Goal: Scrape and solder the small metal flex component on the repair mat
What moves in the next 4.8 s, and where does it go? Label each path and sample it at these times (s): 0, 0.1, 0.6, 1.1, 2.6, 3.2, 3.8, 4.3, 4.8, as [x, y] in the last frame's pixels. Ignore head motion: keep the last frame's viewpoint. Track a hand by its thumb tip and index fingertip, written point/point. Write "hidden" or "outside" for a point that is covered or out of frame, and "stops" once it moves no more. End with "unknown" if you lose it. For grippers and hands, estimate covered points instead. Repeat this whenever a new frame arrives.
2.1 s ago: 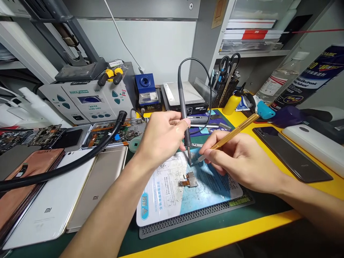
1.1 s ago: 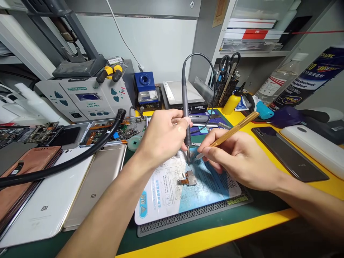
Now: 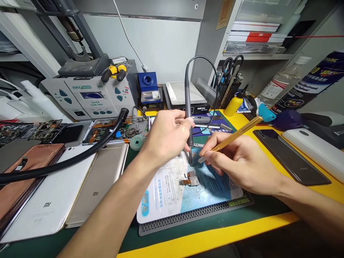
gold-handled scalpel: [232, 138] [233, 138] [234, 139] [235, 140] [248, 162] [243, 146] [239, 145] [239, 146] [242, 138]
left hand: [193, 121]/[192, 131] [194, 121]/[194, 129] [194, 122]/[194, 127] [195, 122]/[193, 124] [198, 122]/[191, 122] [200, 120]/[192, 125] [200, 121]/[191, 125] [199, 119]/[189, 121] [197, 119]/[194, 125]
right hand: [202, 154]/[205, 160] [202, 153]/[205, 160] [203, 155]/[206, 160] [204, 157]/[207, 163] [206, 167]/[207, 175] [205, 156]/[208, 164] [204, 157]/[207, 165] [203, 157]/[207, 165] [207, 149]/[208, 155]

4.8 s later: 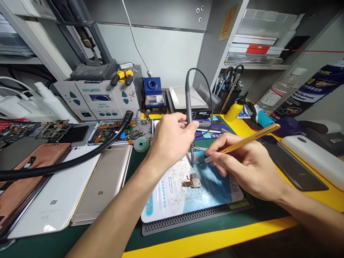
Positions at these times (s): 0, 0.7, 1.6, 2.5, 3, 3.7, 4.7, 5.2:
grey soldering iron: [190, 122] [187, 122] [185, 123] [184, 121] [186, 121] [186, 118] [183, 101] [149, 52]
gold-handled scalpel: [243, 143] [237, 143] [237, 145] [237, 146] [237, 139] [238, 141] [243, 121] [239, 121]
left hand: [201, 123]/[197, 129] [193, 126]/[193, 131] [189, 129]/[193, 131] [188, 128]/[194, 130] [190, 124]/[190, 122] [194, 121]/[186, 116] [192, 95]/[187, 95] [165, 60]/[157, 55]
right hand: [210, 152]/[210, 158] [208, 158]/[212, 159] [207, 160]/[210, 163] [208, 161]/[210, 163] [211, 152]/[215, 156] [209, 155]/[214, 160] [223, 127]/[224, 128] [221, 130]/[223, 128]

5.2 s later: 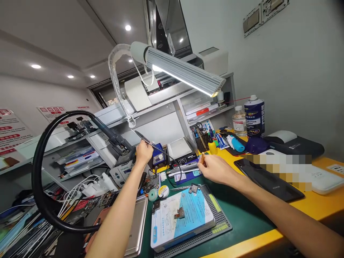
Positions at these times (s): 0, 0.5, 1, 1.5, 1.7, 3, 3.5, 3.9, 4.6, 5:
grey soldering iron: [147, 141] [151, 148] hidden hidden hidden hidden hidden hidden hidden hidden
gold-handled scalpel: [203, 159] [202, 159] [206, 174] [212, 192] stops
left hand: [154, 141]/[151, 139] [157, 143]/[153, 142] [152, 162]/[149, 158] [159, 210]/[160, 197] [160, 208]/[160, 197] [165, 189]/[164, 182] [177, 219]/[177, 204] [171, 201]/[174, 188] [165, 187]/[164, 179] [163, 254]/[165, 198]
right hand: [197, 168]/[201, 166] [198, 168]/[201, 165] [203, 178]/[204, 174] [195, 181]/[199, 179] [189, 193]/[197, 187] [174, 179]/[176, 174] [185, 176]/[187, 175] [188, 173]/[191, 173] [187, 175]/[192, 177] [188, 185]/[193, 184]

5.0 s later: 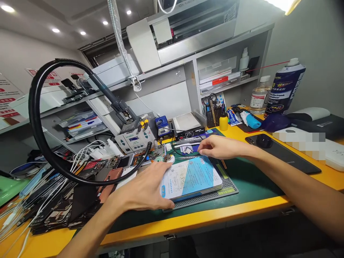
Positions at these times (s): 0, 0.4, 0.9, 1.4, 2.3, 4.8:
blue and white flat box: [190, 179] [189, 179] [184, 190] [197, 187] [199, 187] hidden
left hand: [172, 206]/[172, 164] [168, 206]/[170, 161] [161, 225]/[162, 174] [174, 216]/[177, 176] [156, 175]/[155, 175] unknown
right hand: [197, 154]/[201, 155] [198, 158]/[202, 160] [192, 166]/[197, 169] [205, 165]/[212, 168] [209, 163]/[210, 169] [211, 127]/[215, 126]

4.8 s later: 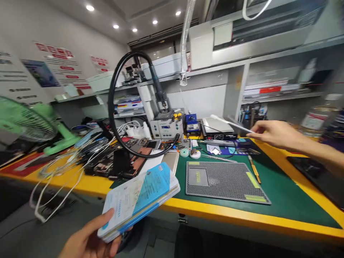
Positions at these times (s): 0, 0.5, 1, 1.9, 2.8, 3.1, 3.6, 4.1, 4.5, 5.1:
blue and white flat box: hidden [91, 234] outside outside [88, 255] [87, 256] [89, 252] [88, 253] [86, 256] [82, 255]
white and grey toothbrush: [232, 124] [177, 182] outside [97, 250] [98, 249] [99, 241] [89, 256] [103, 238] [111, 225] [94, 252]

